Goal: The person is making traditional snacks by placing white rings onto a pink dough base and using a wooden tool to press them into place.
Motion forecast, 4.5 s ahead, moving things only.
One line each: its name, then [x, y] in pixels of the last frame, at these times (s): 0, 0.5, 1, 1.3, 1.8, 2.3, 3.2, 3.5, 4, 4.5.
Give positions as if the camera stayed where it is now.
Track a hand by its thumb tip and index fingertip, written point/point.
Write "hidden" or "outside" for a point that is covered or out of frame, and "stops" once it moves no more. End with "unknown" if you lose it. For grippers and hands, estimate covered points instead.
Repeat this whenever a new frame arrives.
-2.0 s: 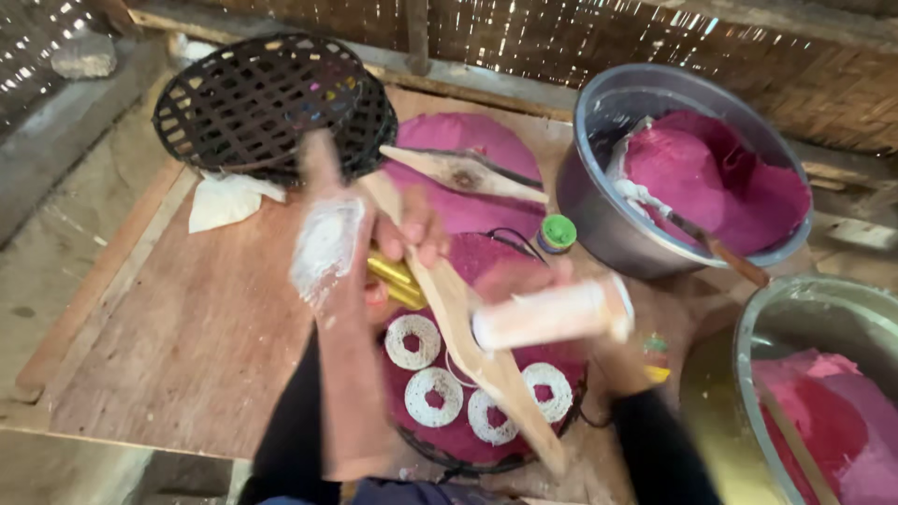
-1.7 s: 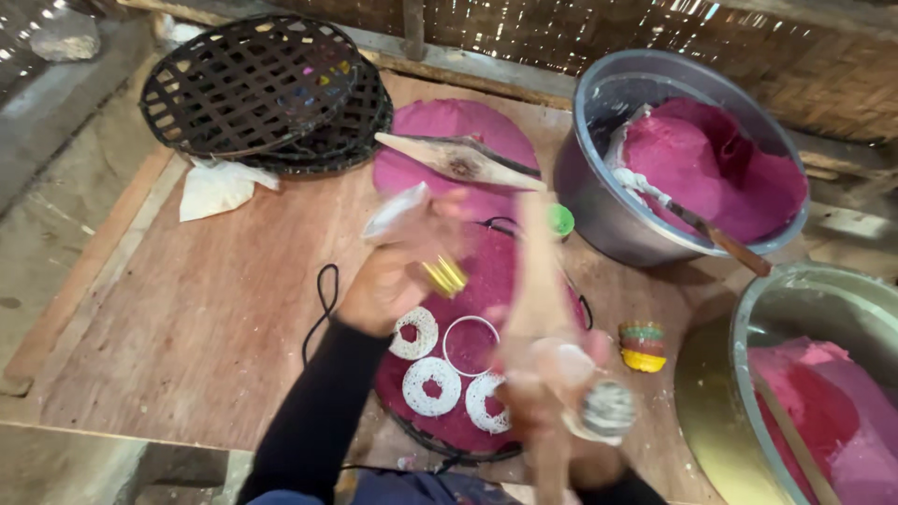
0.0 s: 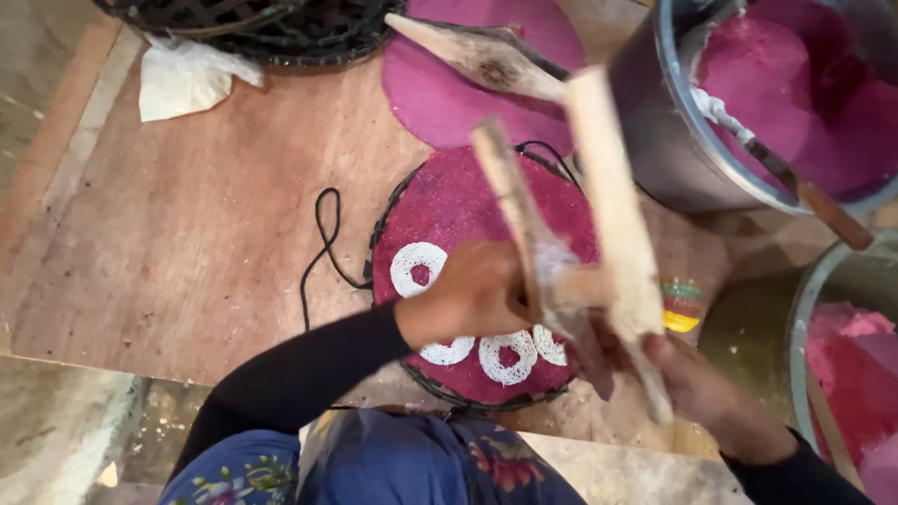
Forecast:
wooden press handle with brass barrel: [544, 281] [515, 290] [498, 285] [494, 287] [508, 275] [487, 289] [450, 256] stops
pale wooden press plunger: [624, 267] [576, 273] [542, 276] [539, 278] [548, 269] [525, 280] [481, 211] [476, 209] stops
left hand: [544, 324]/[541, 286] [407, 159]/[498, 147] [417, 157]/[435, 196] [413, 164]/[433, 201] [435, 156]/[439, 194] [414, 169]/[421, 202] [495, 258]/[485, 209] [491, 259]/[479, 210] [491, 258]/[478, 210] [492, 265]/[482, 220]
right hand: [663, 343]/[581, 331] [634, 308]/[591, 324] [580, 308]/[566, 327] [585, 310]/[582, 347] [578, 303]/[605, 331] [557, 303]/[593, 356] [472, 314]/[467, 286] [478, 308]/[471, 282] [480, 330]/[489, 277] [488, 325]/[498, 271]

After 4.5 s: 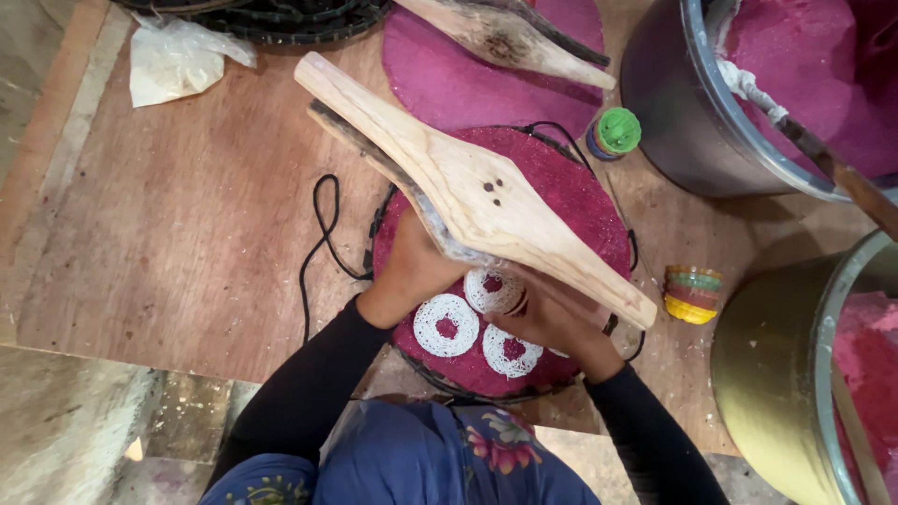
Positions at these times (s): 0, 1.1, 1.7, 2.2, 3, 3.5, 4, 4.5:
wooden press handle with brass barrel: [452, 245] [647, 208] [654, 160] [670, 280] [534, 287] [498, 282] [515, 289] [496, 272]
pale wooden press plunger: [477, 192] [730, 198] [710, 163] [724, 310] [577, 269] [537, 275] [554, 277] [528, 255]
thin white ring mold: [495, 286] [560, 259] [560, 259] [514, 277] [503, 287] stops
round woven tray lined with magenta cloth: [501, 264] [501, 264] [502, 265] [479, 236] [476, 245] stops
left hand: [494, 258]/[484, 209] [517, 280]/[497, 233] [426, 357]/[387, 318] [373, 160]/[373, 164] [418, 108]/[482, 171] [399, 143]/[419, 198] [421, 161]/[432, 205] [393, 131]/[411, 179]
right hand: [492, 315]/[502, 260] [614, 290]/[626, 264] [625, 230]/[630, 209] [602, 339]/[609, 320] [622, 307]/[594, 328] [566, 304]/[593, 334] [583, 303]/[627, 341] [555, 292]/[595, 298]

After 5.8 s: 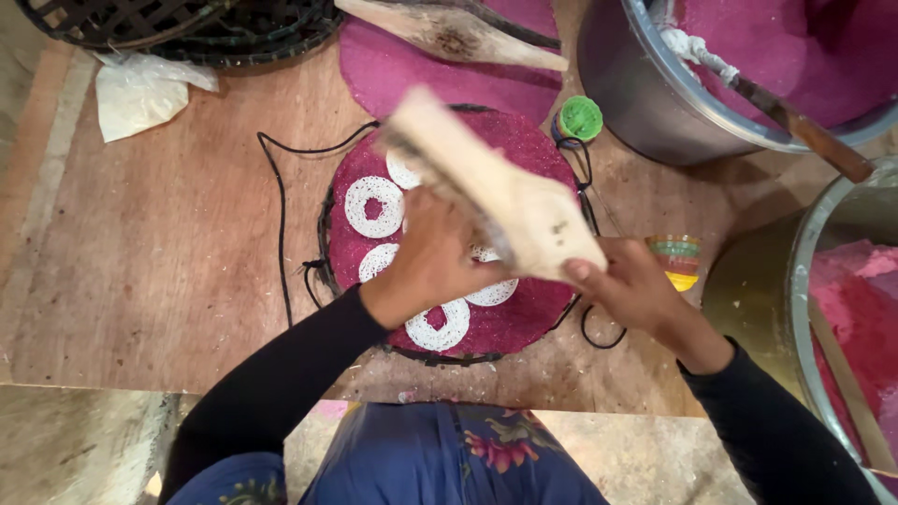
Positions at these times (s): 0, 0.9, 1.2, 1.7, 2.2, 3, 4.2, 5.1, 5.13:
wooden press handle with brass barrel: [488, 236] [468, 348] [429, 323] [419, 345] [438, 226] [452, 201] [457, 144] [379, 128] [377, 133]
pale wooden press plunger: [533, 217] [579, 384] [709, 429] [400, 169] [389, 113] [369, 96] [384, 78] [603, 273] [638, 264]
wooden-handled dough knife: [765, 101] [765, 101] [765, 101] [765, 101] [781, 69] [613, 225] [615, 259] [746, 102] [746, 102]
left hand: [512, 267]/[491, 182] [431, 363]/[437, 341] [440, 372]/[454, 315] [469, 348]/[503, 290] [458, 196]/[397, 143] [467, 143]/[450, 127] [472, 104]/[447, 80] [420, 153]/[428, 90] [431, 158]/[432, 108]
right hand: [568, 268]/[567, 267] [542, 363]/[562, 361] [609, 322]/[647, 314] [615, 75]/[630, 33] [782, 81]/[781, 84] [660, 252]/[647, 213] [636, 290]/[630, 273] [673, 255]/[586, 201] [689, 261]/[610, 198]

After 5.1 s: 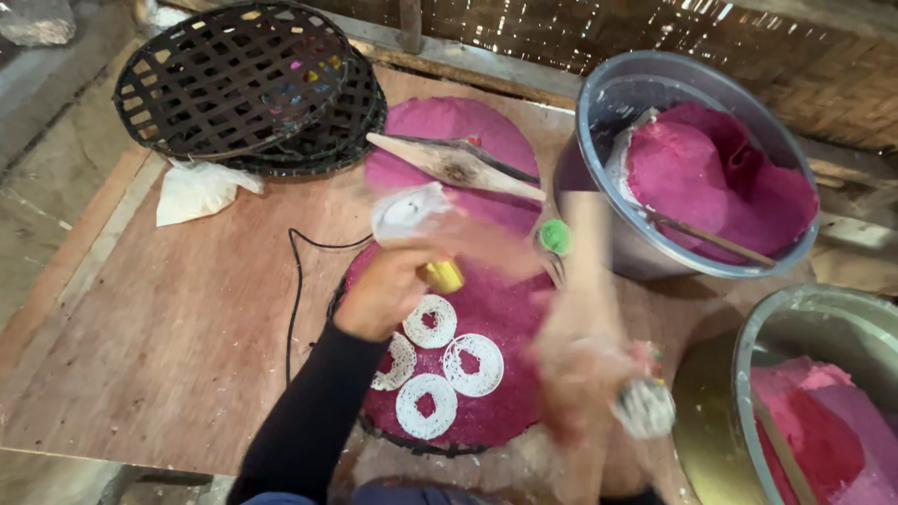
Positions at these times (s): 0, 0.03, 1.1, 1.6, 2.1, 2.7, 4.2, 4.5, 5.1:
wooden press handle with brass barrel: [417, 224] [414, 228] [518, 340] [510, 333] [485, 348] [516, 345] [426, 311] [465, 339] [562, 221]
pale wooden press plunger: [589, 358] [618, 352] [587, 329] [558, 322] [527, 342] [564, 344] [445, 264] [514, 332] [602, 216]
thin white ring mold: [473, 365] [473, 365] [473, 365] [473, 365] [473, 365] [473, 365] [541, 370] [544, 359] [544, 359]
round woven tray lined with magenta cloth: [446, 339] [446, 339] [446, 339] [446, 339] [446, 339] [446, 339] [446, 339] [446, 339] [462, 329]
left hand: [447, 246]/[456, 201] [455, 251]/[457, 213] [524, 375]/[515, 342] [434, 201]/[465, 239] [419, 226]/[422, 262] [416, 224]/[477, 224] [464, 327]/[451, 287] [486, 360]/[475, 331] [363, 399]/[334, 362]
right hand: [645, 344]/[576, 296] [658, 350]/[595, 296] [617, 431]/[573, 405] [607, 368]/[577, 373] [565, 385]/[574, 409] [602, 388]/[603, 406] [533, 387]/[560, 323] [533, 437]/[511, 387] [567, 283]/[561, 275]

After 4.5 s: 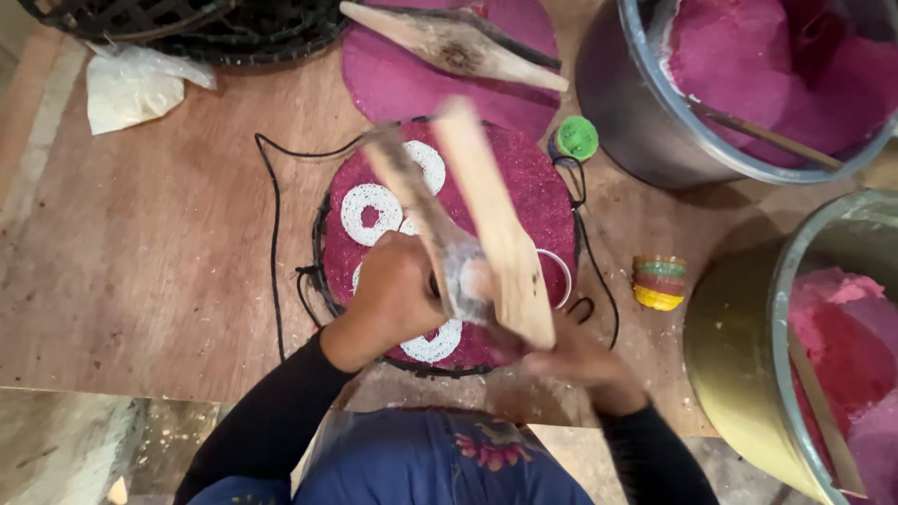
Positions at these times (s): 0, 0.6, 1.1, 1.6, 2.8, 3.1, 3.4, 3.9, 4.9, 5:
wooden press handle with brass barrel: [452, 269] [566, 125] [589, 214] [530, 293] [422, 360] [432, 344] [393, 342] [449, 334] [383, 291] [377, 291]
pale wooden press plunger: [508, 260] [613, 119] [646, 215] [600, 280] [447, 326] [463, 316] [427, 319] [480, 306] [393, 234] [388, 230]
thin white ring mold: [540, 281] [540, 281] [458, 324] [409, 352] [409, 352] [409, 352] [409, 352] [409, 352] [459, 303] [460, 295]
round woven tray lined with magenta cloth: [449, 248] [451, 252] [423, 235] [424, 252] stops
left hand: [475, 293]/[463, 260] [346, 329]/[311, 293] [289, 186]/[292, 169] [368, 158]/[384, 107] [285, 269]/[309, 299] [308, 255]/[323, 290] [259, 256]/[282, 294] [263, 255]/[352, 239] [433, 290]/[407, 234] [428, 286]/[399, 232]
right hand: [525, 368]/[503, 315] [567, 199]/[560, 190] [566, 288]/[558, 263] [562, 398]/[556, 364] [492, 337]/[501, 344] [498, 332]/[563, 355] [465, 342]/[501, 338] [534, 331]/[588, 358] [460, 336]/[460, 284] [461, 328]/[460, 281]

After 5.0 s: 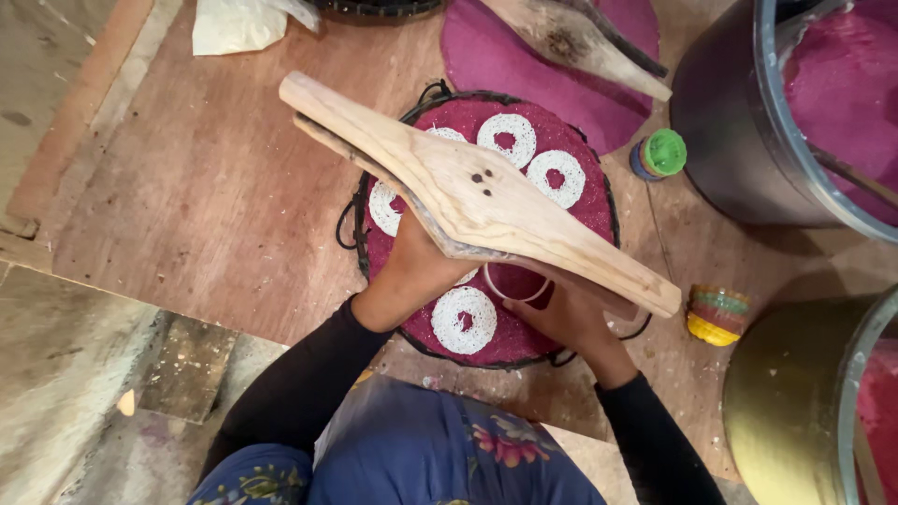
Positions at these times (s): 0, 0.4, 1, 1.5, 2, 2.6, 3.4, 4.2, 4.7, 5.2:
wooden press handle with brass barrel: [449, 245] [382, 232] [549, 321] [523, 348] [538, 273] [561, 259] [577, 213] [604, 127] [625, 196] [643, 165]
pale wooden press plunger: [473, 187] [502, 267] [719, 387] [799, 248] [512, 117] [491, 133] [580, 93] [583, 2] [584, 59] [580, 29]
thin white ring mold: [516, 272] [510, 266] [502, 258] stops
wooden-handled dough knife: [849, 173] [849, 173] [849, 173] [849, 173] [804, 150] [845, 39] [817, 140] [894, 208] [682, 273] [675, 263]
left hand: [501, 252]/[483, 190] [515, 268]/[496, 212] [497, 337]/[521, 311] [503, 389]/[613, 374] [452, 212]/[443, 178] [445, 204]/[443, 180] [576, 163]/[545, 117] [622, 94]/[592, 41] [663, 148]/[634, 143] [708, 121]/[683, 78]
right hand: [510, 305]/[519, 258] [744, 234]/[715, 199] [644, 344]/[719, 353] [652, 221]/[699, 164] [813, 167]/[818, 149] [803, 55]/[807, 62] [785, 132]/[780, 130] outside [710, 318]/[726, 270] [673, 291]/[694, 268]

